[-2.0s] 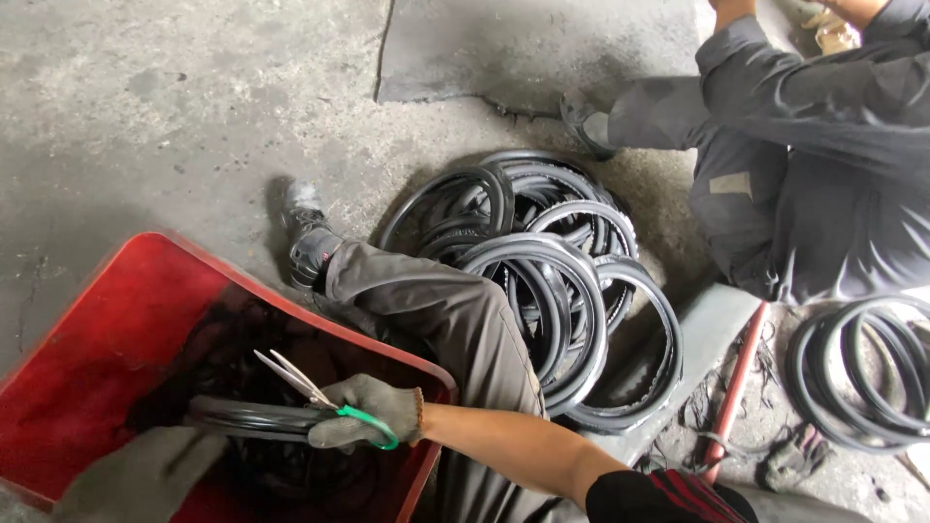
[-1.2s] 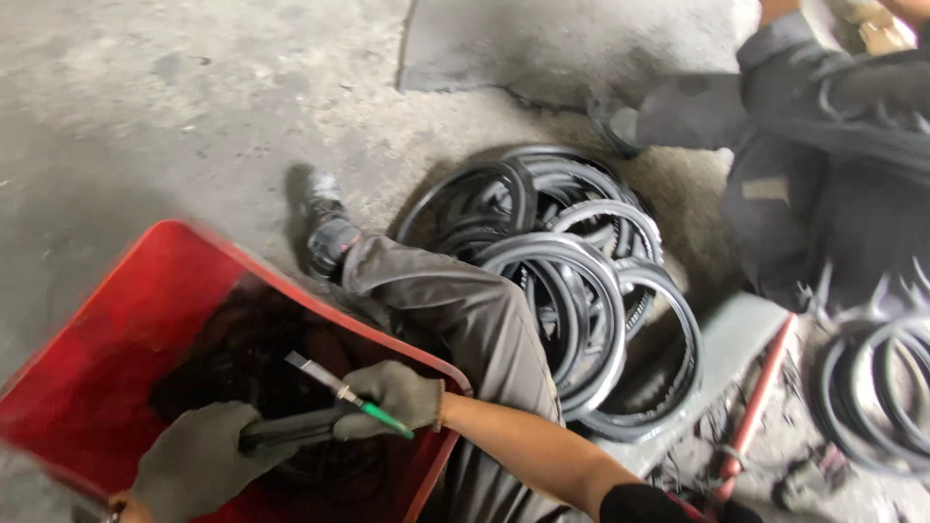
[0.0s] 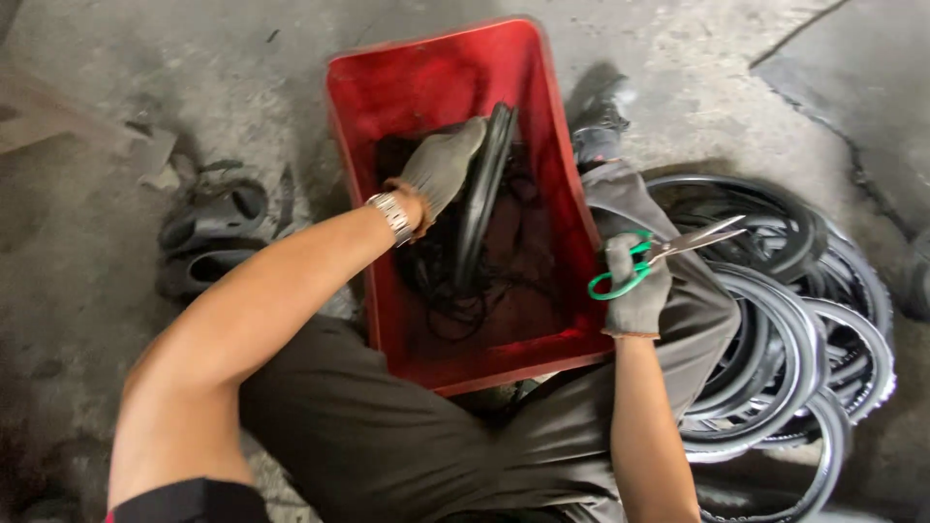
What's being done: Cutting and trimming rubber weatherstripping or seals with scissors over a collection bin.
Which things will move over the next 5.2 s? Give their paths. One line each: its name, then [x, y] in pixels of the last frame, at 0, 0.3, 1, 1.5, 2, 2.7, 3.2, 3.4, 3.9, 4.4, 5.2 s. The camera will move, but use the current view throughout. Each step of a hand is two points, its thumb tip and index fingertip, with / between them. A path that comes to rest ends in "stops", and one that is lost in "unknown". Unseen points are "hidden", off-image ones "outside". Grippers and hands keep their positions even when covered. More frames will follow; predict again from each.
green-handled scissors: [654, 253] [651, 253] [552, 267] [519, 237] [529, 241] [572, 269] [590, 249] [584, 219] [587, 182] [544, 146] [592, 151]
black rubber seal ring: [482, 196] [473, 193] [506, 242] [482, 227] [486, 218] [455, 137] [502, 182] [492, 155] [509, 184] [515, 192] [500, 174]
left hand: [482, 120]/[483, 150] [491, 131]/[483, 152] [483, 238]/[503, 210] [411, 181]/[392, 202] [451, 155]/[467, 166] [468, 142]/[523, 142] [488, 144]/[540, 128] [489, 143]/[540, 129] [497, 125]/[523, 138] [454, 127]/[465, 141] [499, 150]/[524, 146]
right hand: [614, 243]/[620, 244] [607, 246]/[610, 249] [525, 277]/[557, 253] [503, 267]/[527, 257] [508, 264]/[532, 265] [553, 294]/[560, 286] [563, 268]/[575, 254] [551, 245]/[568, 229] [553, 220]/[576, 210] [563, 181]/[555, 158] [564, 173]/[580, 188]

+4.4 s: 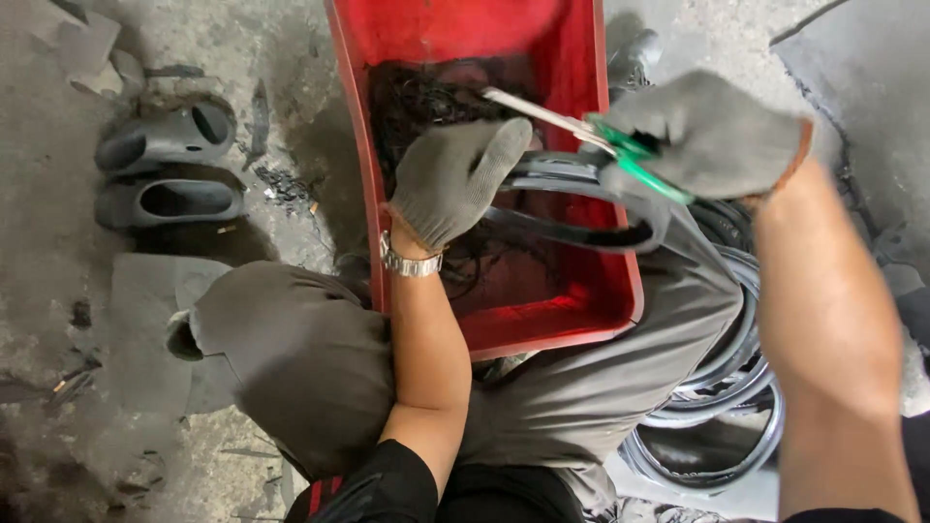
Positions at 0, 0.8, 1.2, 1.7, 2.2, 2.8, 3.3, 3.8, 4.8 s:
green-handled scissors: [593, 135] [650, 156] [615, 247] [584, 297] [630, 262] [603, 246] [589, 271] [582, 265] [595, 257]
black rubber seal ring: [559, 199] [531, 158] [529, 170] [518, 197] [525, 126] [521, 183] [480, 134] [488, 138] [486, 154]
left hand: [518, 121]/[513, 126] [545, 137]/[563, 125] [487, 117]/[543, 111] [483, 127]/[534, 88] [501, 123]/[554, 79] [483, 116]/[534, 97] [465, 111]/[507, 99] [479, 110]/[528, 92] [488, 111]/[525, 93]
right hand: [609, 186]/[601, 151] [616, 181]/[618, 190] [553, 284]/[567, 252] [555, 316]/[557, 296] [592, 282]/[616, 255] [579, 269]/[587, 251] [576, 297]/[600, 266] [571, 291]/[601, 256] [583, 279]/[611, 252]

